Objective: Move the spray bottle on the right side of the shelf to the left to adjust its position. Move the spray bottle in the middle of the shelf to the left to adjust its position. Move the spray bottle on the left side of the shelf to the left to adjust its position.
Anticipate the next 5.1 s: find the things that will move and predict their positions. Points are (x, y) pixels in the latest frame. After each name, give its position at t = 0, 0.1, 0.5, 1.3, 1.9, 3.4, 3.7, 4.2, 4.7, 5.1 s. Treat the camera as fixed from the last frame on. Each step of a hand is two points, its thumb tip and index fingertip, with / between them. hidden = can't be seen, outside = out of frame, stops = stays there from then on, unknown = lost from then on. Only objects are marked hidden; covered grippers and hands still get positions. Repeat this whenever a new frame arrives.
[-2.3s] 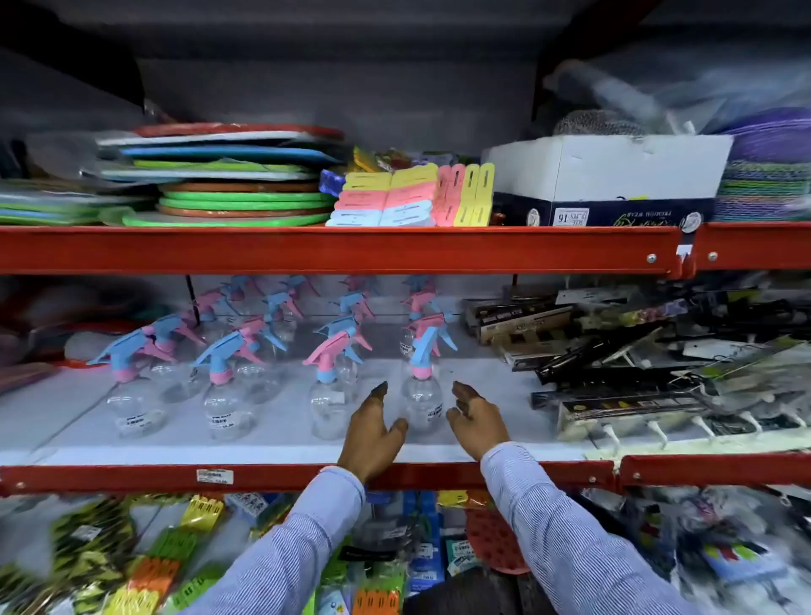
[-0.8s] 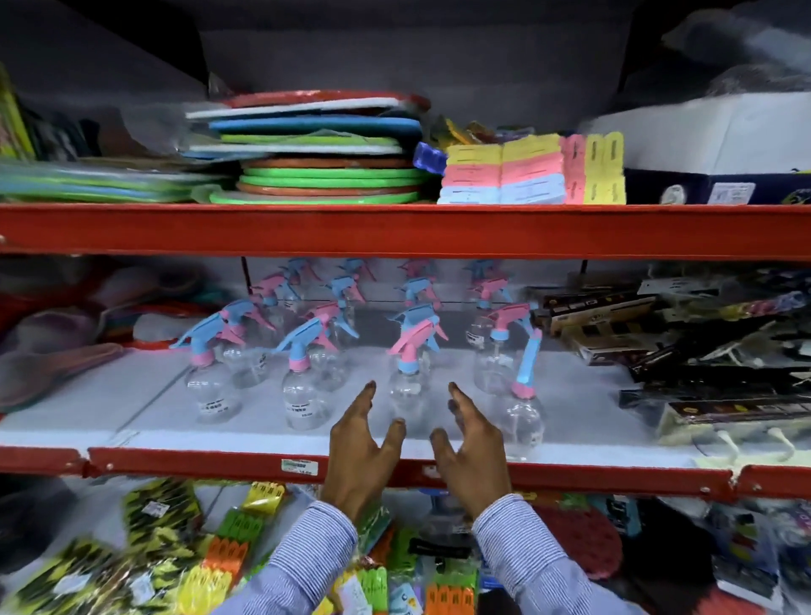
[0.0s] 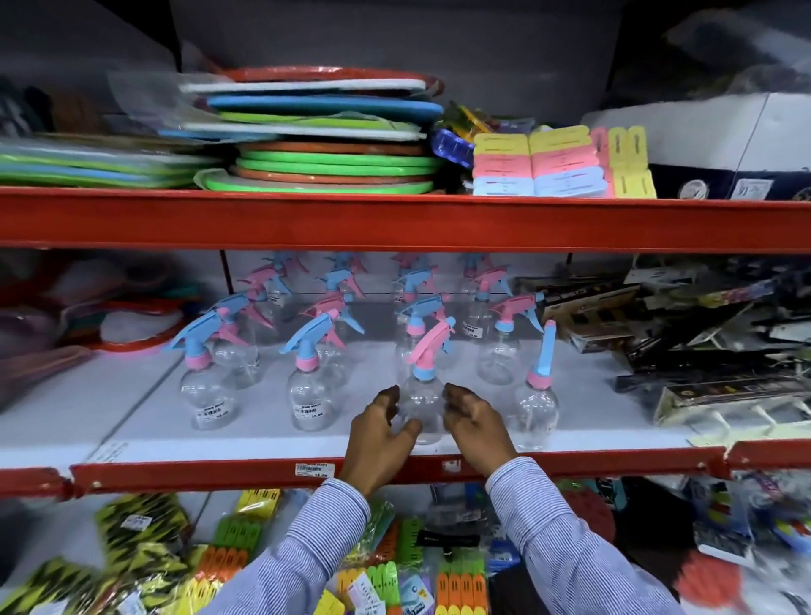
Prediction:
clear spray bottle with blue head: (309, 377) (309, 377) (309, 377) (309, 377) (315, 391) (301, 400) stops
clear spray bottle with blue head: (204, 375) (204, 375) (204, 375) (204, 375) (204, 375) (195, 383) (197, 398) (187, 400) stops
left hand: (418, 423)/(403, 391) (416, 426)/(404, 397) (395, 440)/(381, 394) (289, 426)/(261, 383) (289, 431)/(297, 403) (172, 422)/(182, 387) (165, 440)/(175, 403) (154, 443)/(163, 409) (150, 443)/(151, 405) (172, 439)/(185, 432)
right hand: (444, 416)/(443, 391) (447, 422)/(442, 397) (454, 435)/(463, 388) (310, 420)/(343, 380) (328, 429)/(327, 398) (200, 427)/(195, 406) (203, 448)/(216, 413) (197, 452)/(195, 425) (200, 453)/(223, 412) (285, 444)/(271, 419)

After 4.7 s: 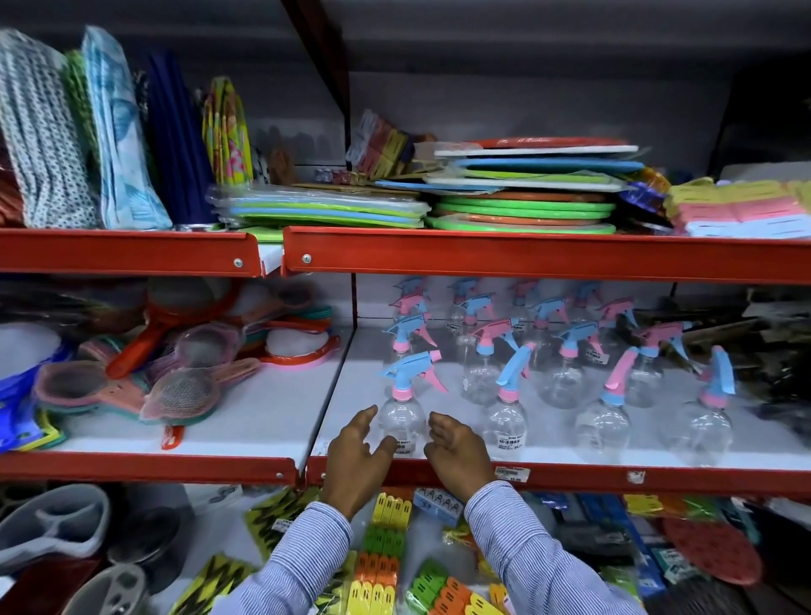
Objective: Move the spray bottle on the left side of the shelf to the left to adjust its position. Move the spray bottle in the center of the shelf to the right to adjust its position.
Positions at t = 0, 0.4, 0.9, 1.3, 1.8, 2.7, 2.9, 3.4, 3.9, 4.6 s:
left hand: (392, 438)/(378, 406) (428, 432)/(445, 426) (500, 440)/(489, 418) (507, 434)/(489, 407) (505, 436)/(477, 402) (624, 453)/(607, 423) (627, 452)/(600, 417) (622, 445)/(584, 407) (652, 445)/(635, 406) (765, 457)/(726, 425)
right hand: (427, 450)/(430, 416) (515, 443)/(502, 421) (529, 443)/(529, 407) (537, 443)/(525, 422) (540, 443)/(530, 421) (639, 442)/(629, 410) (639, 443)/(623, 408) (647, 448)/(633, 420) (707, 460)/(695, 432) (749, 448)/(715, 412)

